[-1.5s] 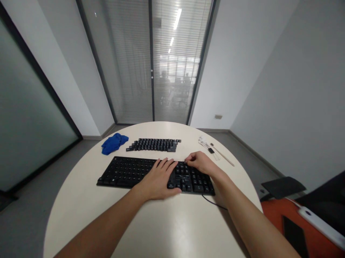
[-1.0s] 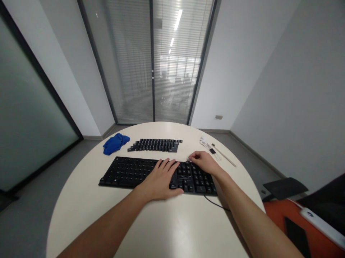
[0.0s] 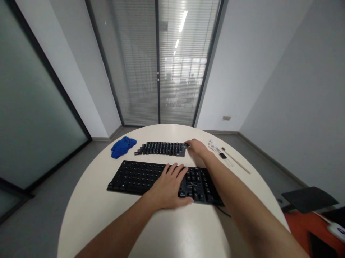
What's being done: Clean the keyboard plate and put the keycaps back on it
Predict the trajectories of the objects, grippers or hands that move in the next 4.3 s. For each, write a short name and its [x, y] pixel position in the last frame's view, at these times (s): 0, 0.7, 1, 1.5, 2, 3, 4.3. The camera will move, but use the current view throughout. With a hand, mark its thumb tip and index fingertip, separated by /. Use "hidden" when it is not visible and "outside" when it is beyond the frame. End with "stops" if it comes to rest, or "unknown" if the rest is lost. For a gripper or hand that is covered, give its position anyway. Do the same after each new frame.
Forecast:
small black keycap: [186, 145] [188, 146] [192, 148] [197, 152] [192, 160] [192, 168] [194, 169]
small black keycap: [188, 145] [190, 146] [194, 148] [192, 152] stops
right hand: [190, 147]/[185, 143] [191, 148]/[189, 146] [194, 150]/[192, 148] [196, 154]/[194, 151] [193, 162]/[190, 159] [193, 169]/[188, 166] [194, 167]/[192, 168]

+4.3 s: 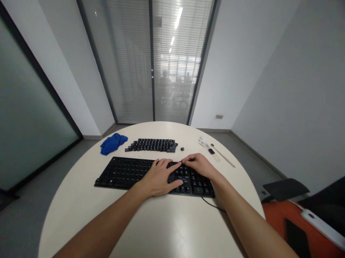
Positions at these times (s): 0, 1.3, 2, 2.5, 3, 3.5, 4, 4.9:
small black keycap: [182, 149] [182, 150] [184, 152] [177, 160] [177, 160] stops
left hand: [182, 182]/[181, 164] [182, 181]/[179, 163] [180, 178]/[177, 164] [176, 176]/[176, 161] [177, 178]/[179, 163] [178, 178]/[179, 163] [179, 178]/[178, 163] [179, 174]/[178, 164]
right hand: [183, 161]/[181, 163] [185, 153]/[181, 148] [186, 154]/[183, 151] [178, 162]/[176, 160] [177, 163]/[175, 159] [183, 162]/[180, 162] stops

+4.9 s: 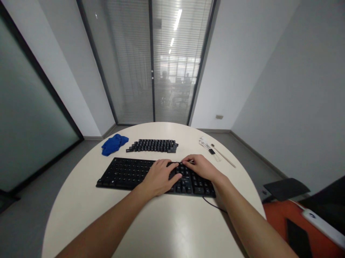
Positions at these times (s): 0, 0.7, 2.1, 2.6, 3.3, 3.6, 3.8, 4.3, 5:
black keyboard: [156, 176] [166, 173] [166, 169] stops
wide black keycap: [171, 151] [171, 151] [171, 151] [173, 152] [178, 167] [178, 169] stops
left hand: [180, 174]/[179, 165] [168, 167]/[169, 162] [167, 170]/[164, 157] [165, 168]/[162, 156] [173, 169]/[177, 166] [173, 170]/[177, 168] [173, 170]/[177, 168] [173, 170]/[177, 169] [173, 171]/[177, 171]
right hand: [183, 162]/[180, 163] [187, 173]/[183, 165] [175, 153]/[174, 149] [177, 154]/[177, 152] [182, 167]/[178, 168] [182, 169]/[177, 169] stops

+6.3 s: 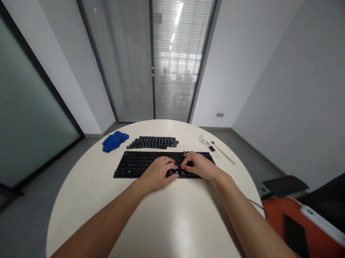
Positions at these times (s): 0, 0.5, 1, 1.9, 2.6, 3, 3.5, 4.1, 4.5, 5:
small black keycap: [168, 146] [168, 146] [168, 146] [168, 146] [168, 146] [168, 146] [168, 146] [166, 146] [168, 146] [168, 155]
left hand: [178, 176]/[178, 170] [176, 173]/[177, 171] [175, 174]/[176, 171] [176, 172]/[177, 168] [170, 164]/[170, 156] [169, 165]/[170, 156] [169, 164]/[170, 154] [164, 149]/[166, 147] [167, 146]/[169, 149] [167, 158]/[171, 155]
right hand: [183, 167]/[181, 169] [184, 168]/[181, 171] [184, 168]/[181, 170] [182, 167]/[179, 168] [177, 174]/[179, 168] [177, 177]/[176, 168] [174, 178]/[174, 168] stops

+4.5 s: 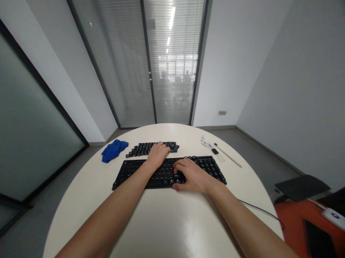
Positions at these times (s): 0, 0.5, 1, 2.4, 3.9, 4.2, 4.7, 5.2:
black keyboard: [169, 172] [169, 172] [169, 172] [169, 172] [169, 172] [169, 172] [176, 172] [176, 172]
small black keycap: [167, 152] [167, 163] [169, 174] stops
left hand: [167, 152]/[170, 154] [167, 165]/[171, 162] [169, 176]/[172, 172] [169, 187]/[175, 177] [170, 191]/[175, 177] [166, 182]/[170, 174] [169, 188]/[173, 176] [168, 175]/[172, 172]
right hand: [175, 188]/[175, 176] [176, 187]/[175, 174] [177, 187]/[174, 174] [174, 186]/[174, 174] [177, 187]/[175, 176] [179, 188]/[178, 176] [185, 186]/[182, 174] [181, 185]/[181, 175]

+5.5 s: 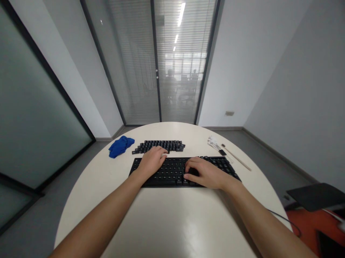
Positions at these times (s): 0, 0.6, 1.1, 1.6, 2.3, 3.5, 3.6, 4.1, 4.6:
small black keycap: [168, 152] [168, 152] [177, 165] [176, 172] [178, 173] stops
left hand: [166, 155]/[168, 154] [167, 153]/[168, 152] [176, 167]/[178, 164] [177, 174]/[179, 173] [178, 174]/[181, 173] [180, 177]/[181, 175] [180, 177]/[180, 174] [175, 191]/[182, 177] [176, 189]/[181, 179]
right hand: [185, 177]/[187, 175] [188, 164]/[187, 163] [183, 168]/[180, 165] [181, 174]/[175, 174] [182, 175]/[178, 174] [182, 177]/[181, 178] [183, 177]/[181, 178] [185, 183]/[182, 180] [188, 186]/[182, 181]

